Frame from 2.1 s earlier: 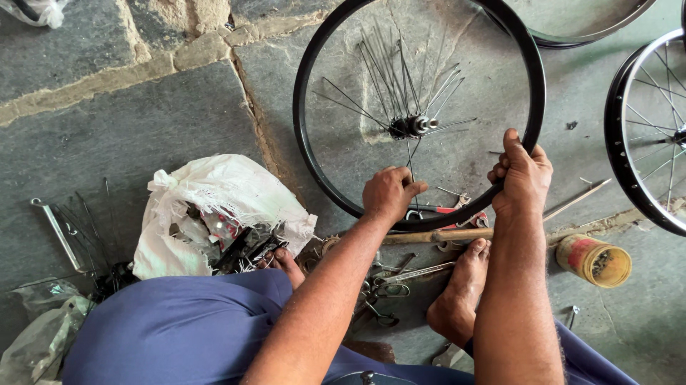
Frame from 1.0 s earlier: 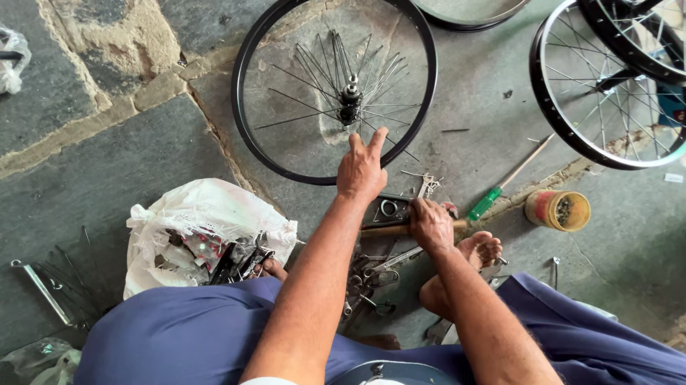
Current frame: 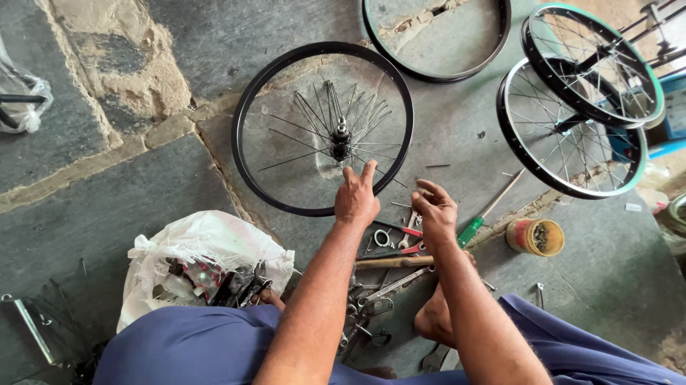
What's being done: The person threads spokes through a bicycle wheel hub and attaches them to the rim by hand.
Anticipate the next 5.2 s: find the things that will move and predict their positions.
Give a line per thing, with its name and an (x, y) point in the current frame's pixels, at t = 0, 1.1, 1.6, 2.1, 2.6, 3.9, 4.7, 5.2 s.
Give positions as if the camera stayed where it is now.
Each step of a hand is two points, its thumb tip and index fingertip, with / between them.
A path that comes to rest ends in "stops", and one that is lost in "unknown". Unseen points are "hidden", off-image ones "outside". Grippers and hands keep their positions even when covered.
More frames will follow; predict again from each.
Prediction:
small silver spoke nipple: (417, 191) (406, 186) (409, 187) (406, 185) (408, 186) (422, 153) stops
left hand: (367, 197)/(372, 162) (365, 195)/(370, 161) (366, 196)/(371, 162) (365, 196)/(369, 160) (369, 197)/(369, 159) (383, 182)/(373, 177) stops
right hand: (414, 196)/(417, 191) (413, 178)/(406, 195) (415, 174)/(408, 195) (411, 174)/(403, 195) (412, 173)/(405, 196) (474, 177)/(469, 175) (413, 225)/(411, 213) (413, 221)/(410, 215)

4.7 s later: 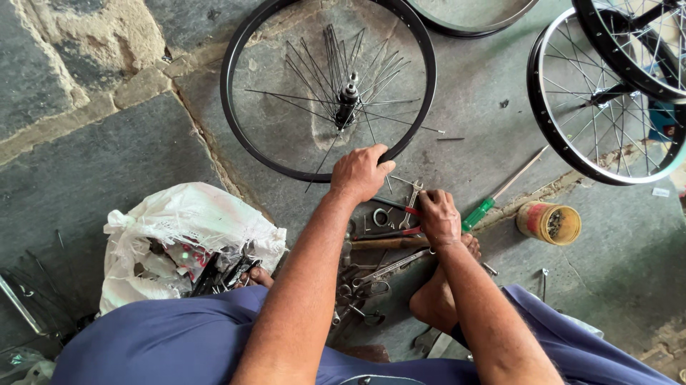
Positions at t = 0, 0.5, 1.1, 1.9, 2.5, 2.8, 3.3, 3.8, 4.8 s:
right hand: (422, 206)/(421, 193) (423, 202)/(419, 195) (450, 196)/(450, 190) (430, 192)/(431, 187) (443, 193)/(442, 184) (416, 201)/(419, 193) (428, 199)/(429, 190) (423, 197)/(423, 191) (408, 165)/(414, 165)

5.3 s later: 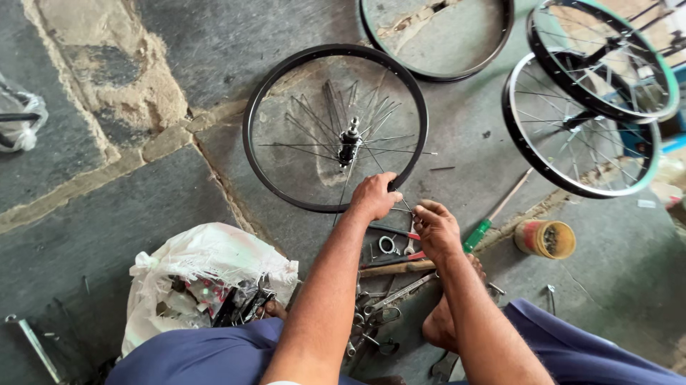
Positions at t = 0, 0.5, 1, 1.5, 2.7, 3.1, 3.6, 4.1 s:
black bicycle rim with hub and loose spokes: (336, 128) (334, 128) (334, 128) (333, 126) (332, 128) (332, 127) (334, 130) (340, 162)
left hand: (400, 196)/(395, 179) (401, 193)/(394, 175) (401, 192)/(393, 174) (401, 192)/(394, 174) (401, 192)/(393, 173) (400, 192)/(393, 173) (400, 192)/(393, 173) (373, 157)/(370, 163)
right hand: (420, 209)/(422, 205) (417, 211)/(417, 205) (417, 207)/(414, 208) (420, 199)/(411, 215) (421, 197)/(412, 212) (424, 198)/(412, 213) (429, 197)/(411, 212) (407, 201)/(408, 202)

